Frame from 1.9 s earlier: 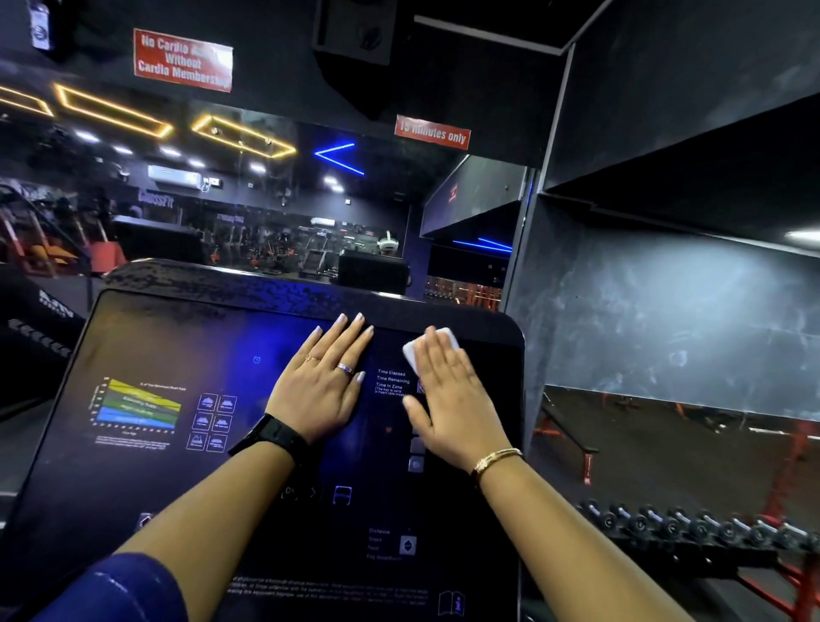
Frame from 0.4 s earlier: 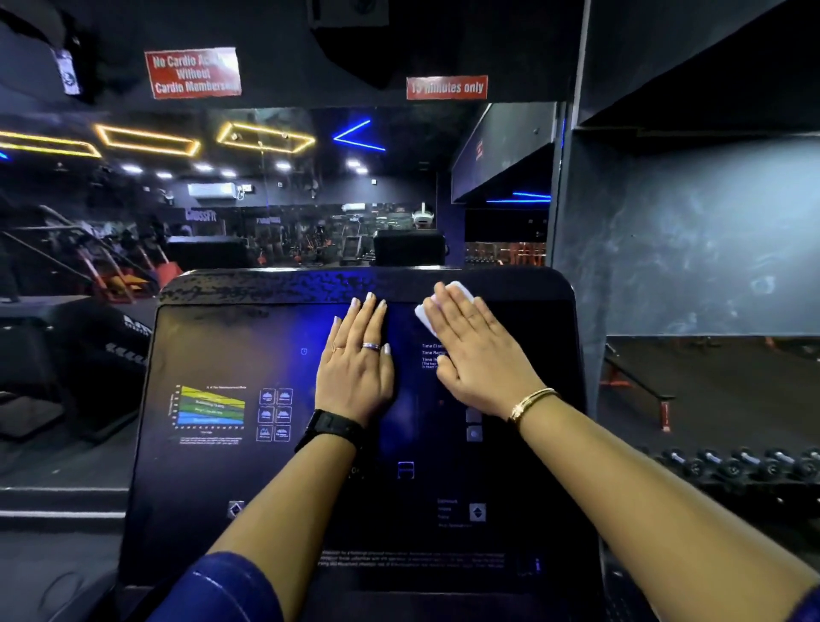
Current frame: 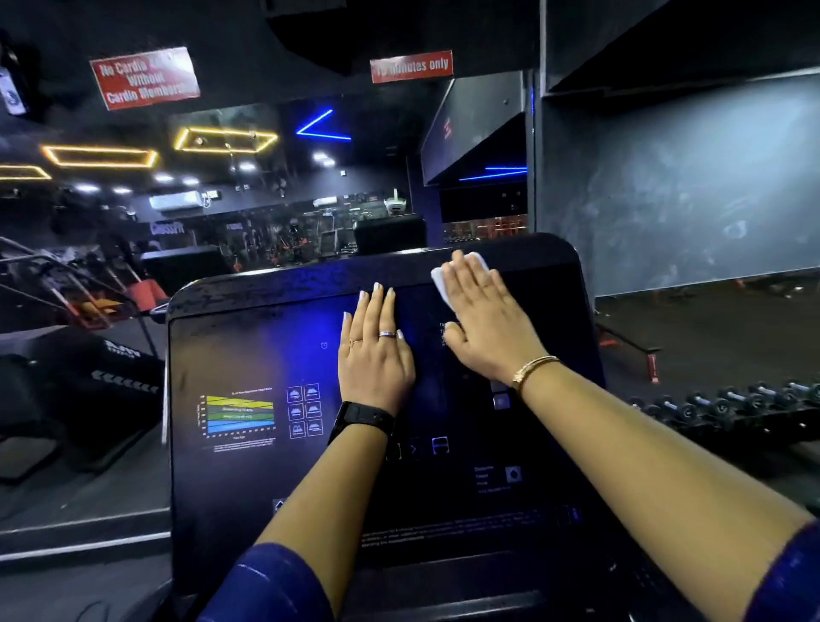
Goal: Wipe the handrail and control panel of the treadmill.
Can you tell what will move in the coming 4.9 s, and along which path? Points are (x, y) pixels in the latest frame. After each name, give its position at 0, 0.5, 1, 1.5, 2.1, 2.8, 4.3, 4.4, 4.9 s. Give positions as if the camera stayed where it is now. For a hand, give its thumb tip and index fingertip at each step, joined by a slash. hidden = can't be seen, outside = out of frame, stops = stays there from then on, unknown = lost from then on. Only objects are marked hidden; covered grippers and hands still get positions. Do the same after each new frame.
white cleaning wipe: (457, 277) (427, 281) (384, 294) (368, 296) (311, 325) (281, 296) (204, 352) (197, 336) (189, 349)
left hand: (394, 331)/(383, 292) (336, 331)/(332, 292) (279, 347)/(278, 305) (260, 356)/(261, 314) (247, 364)/(245, 321) (234, 379)/(230, 338) (257, 484)/(252, 431) stops
right hand: (452, 324)/(445, 264) (411, 329)/(414, 269) (369, 347)/(381, 280) (355, 350)/(362, 287) (324, 370)/(308, 314) (282, 341)/(276, 281) (228, 377)/(196, 350) (216, 354)/(194, 322) (201, 371)/(176, 342)

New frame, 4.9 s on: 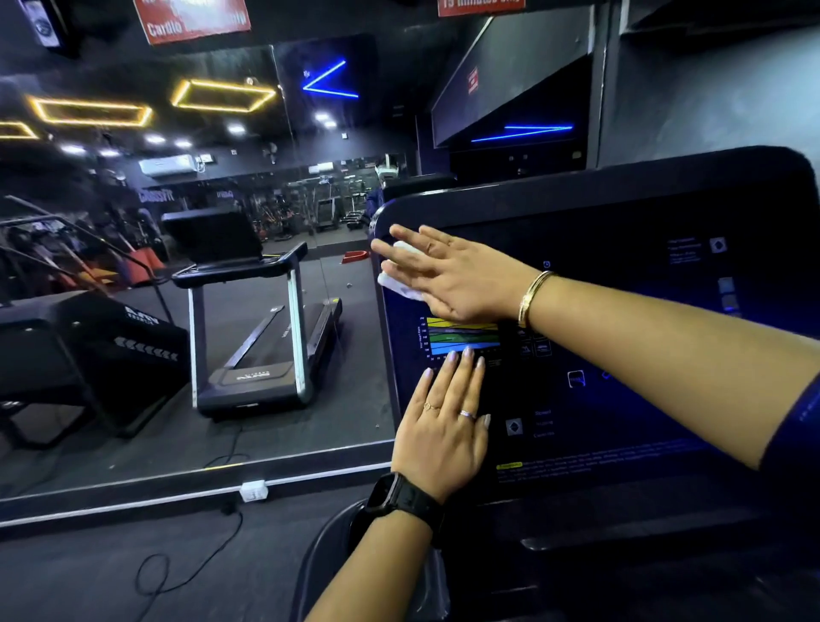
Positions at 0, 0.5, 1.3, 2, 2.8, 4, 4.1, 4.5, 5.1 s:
white cleaning wipe: (404, 271) (396, 320) (438, 307) (495, 252) (547, 254) (650, 258) (677, 224) (709, 229) (756, 251)
left hand: (482, 410)/(471, 358) (481, 409)/(469, 358) (480, 408)/(468, 357) (478, 404)/(468, 352) (491, 374)/(469, 324) (593, 329)/(564, 283) (602, 327)/(573, 281) (628, 324)/(599, 277) (666, 322)/(635, 277)
right hand: (422, 293)/(384, 264) (419, 321)/(397, 326) (464, 312)/(437, 309) (536, 270)/(497, 263) (587, 268)/(549, 259) (712, 263)/(660, 256) (725, 251)/(673, 237) (755, 257)/(710, 237) (808, 272)/(756, 259)

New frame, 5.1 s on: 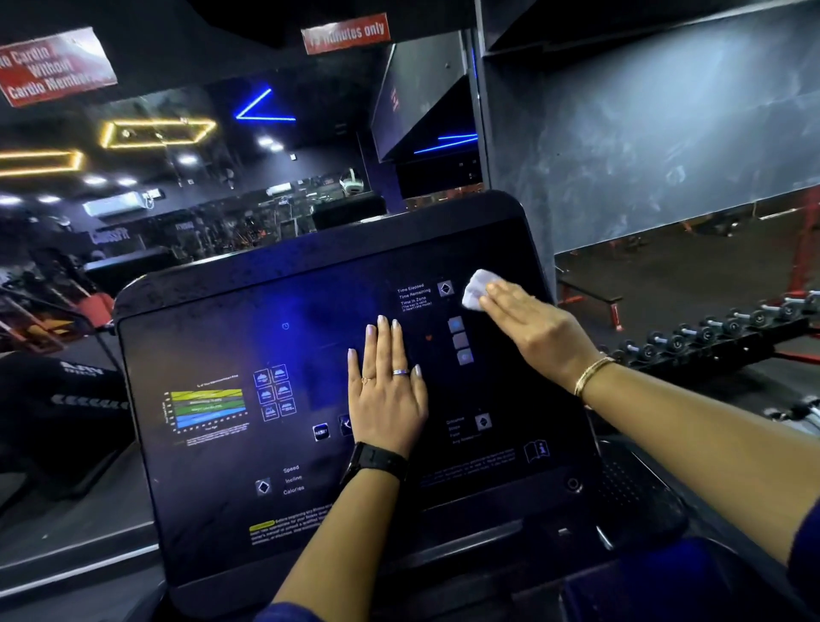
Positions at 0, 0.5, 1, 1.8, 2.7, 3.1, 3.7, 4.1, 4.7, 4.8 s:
white cleaning wipe: (482, 290) (511, 267) (517, 279) (452, 362) (452, 310) (440, 311) (414, 317) (386, 325) (365, 324) (316, 380)
left hand: (410, 365)/(383, 326) (410, 369)/(386, 329) (410, 368)/(386, 330) (408, 370)/(387, 331) (400, 382)/(382, 343) (389, 391)/(371, 353) (340, 407)/(322, 369) (308, 415)/(291, 378) (274, 433)/(256, 395) (271, 436)/(253, 396)
right hand: (521, 306)/(485, 296) (534, 284)/(522, 273) (539, 296)/(520, 273) (463, 368)/(447, 353) (455, 327)/(439, 317) (450, 325)/(437, 307) (420, 343)/(406, 321) (400, 345)/(383, 325) (362, 351)/(348, 332) (323, 386)/(313, 374)

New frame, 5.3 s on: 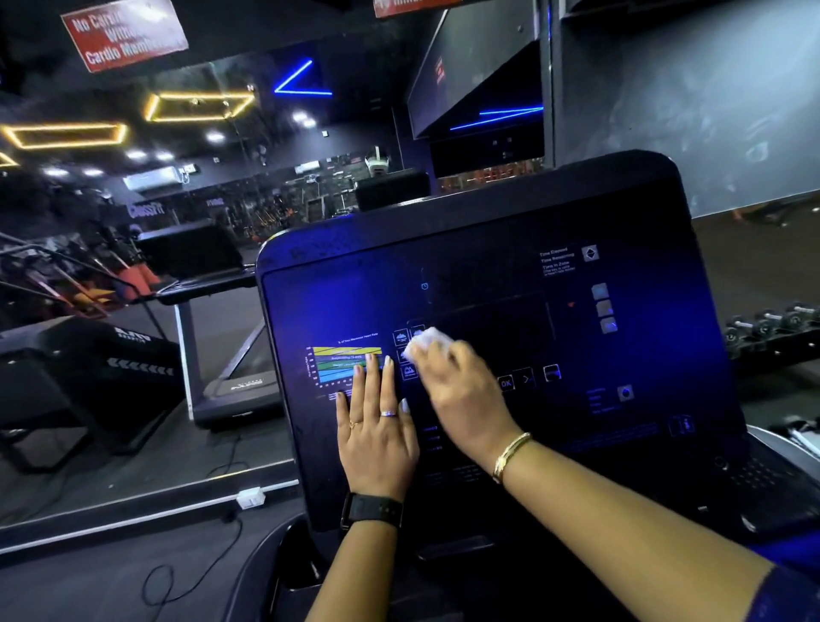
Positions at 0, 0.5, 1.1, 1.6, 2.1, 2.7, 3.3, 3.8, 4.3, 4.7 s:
white cleaning wipe: (427, 344) (395, 359) (368, 369) (337, 362) (298, 366) (303, 453) (341, 384) (383, 361) (431, 357) (477, 340)
left hand: (397, 399)/(377, 360) (375, 411)/(360, 373) (363, 437)/(341, 400) (364, 459)/(341, 422) (369, 476)/(341, 436) (355, 481)/(286, 468) (348, 482)/(293, 447) (352, 467)/(302, 425) (387, 445)/(344, 400) (404, 443)/(362, 399)
right hand: (432, 360)/(417, 343) (402, 366)/(389, 351) (370, 377)/(359, 367) (335, 366)/(326, 359) (306, 379)/(291, 375) (311, 459)/(309, 457) (353, 393)/(330, 383) (397, 379)/(373, 364) (441, 375)/(420, 351) (495, 348)/(465, 333)

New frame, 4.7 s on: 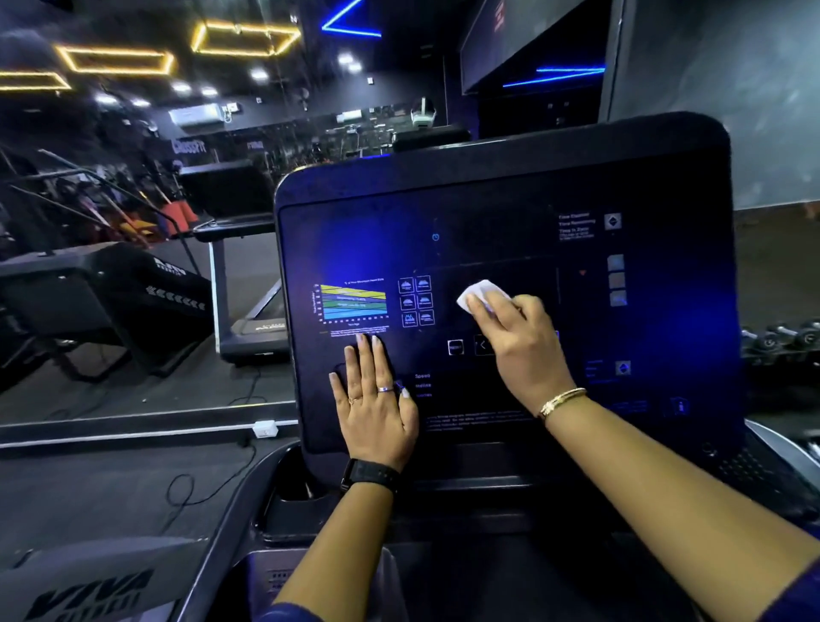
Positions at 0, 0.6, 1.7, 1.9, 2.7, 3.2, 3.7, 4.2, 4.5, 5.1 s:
white cleaning wipe: (482, 298) (502, 338) (604, 331) (635, 310) (693, 304) (678, 308) (639, 331) (582, 334) (509, 374) (470, 347)
left hand: (399, 388)/(365, 341) (437, 370)/(400, 328) (525, 371)/(485, 325) (561, 376)/(525, 328) (583, 389)/(563, 339) (585, 389)/(564, 342) (587, 390)/(568, 343) (535, 386)/(518, 345) (473, 392)/(463, 350) (403, 410)/(394, 371)
right hand: (498, 307)/(472, 289) (521, 356)/(496, 333) (641, 348)/(610, 319) (655, 351)/(631, 314) (720, 357)/(701, 299) (704, 358)/(687, 302) (667, 371)/(644, 331) (585, 379)/(590, 329) (516, 418)/(512, 364) (467, 391)/(473, 340)

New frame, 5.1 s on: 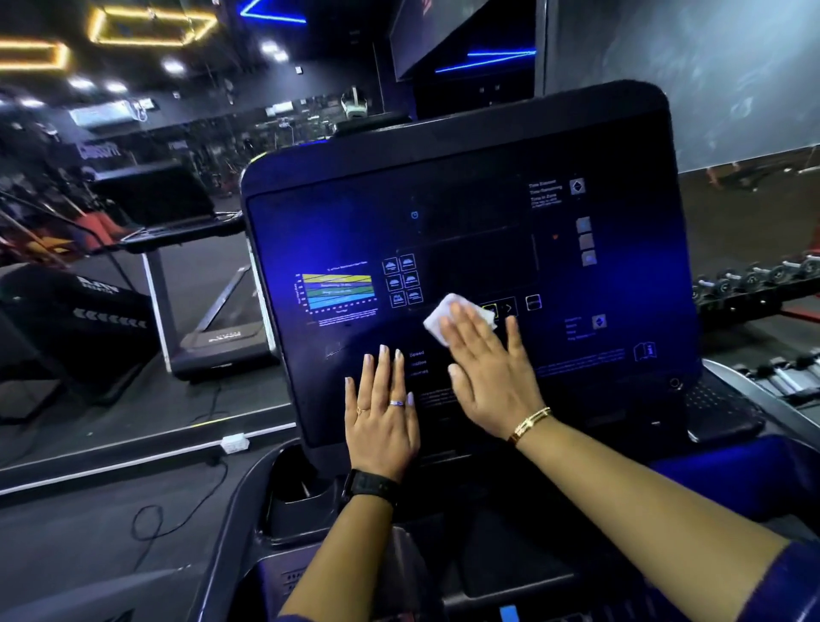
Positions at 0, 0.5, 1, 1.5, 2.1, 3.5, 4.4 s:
white cleaning wipe: (456, 319) (405, 343) (369, 339) (315, 388) (347, 427) (487, 323) (548, 374)
left hand: (400, 389)/(385, 353) (356, 408)/(338, 372) (325, 427)/(295, 391) (326, 442)/(272, 401) (322, 436)/(275, 404) (395, 391)/(354, 362) (500, 374)/(465, 341)
right hand: (459, 362)/(458, 312) (413, 385)/(403, 334) (364, 395)/(364, 343) (322, 438)/(305, 390) (358, 487)/(337, 430) (499, 371)/(479, 321) (576, 410)/(548, 360)

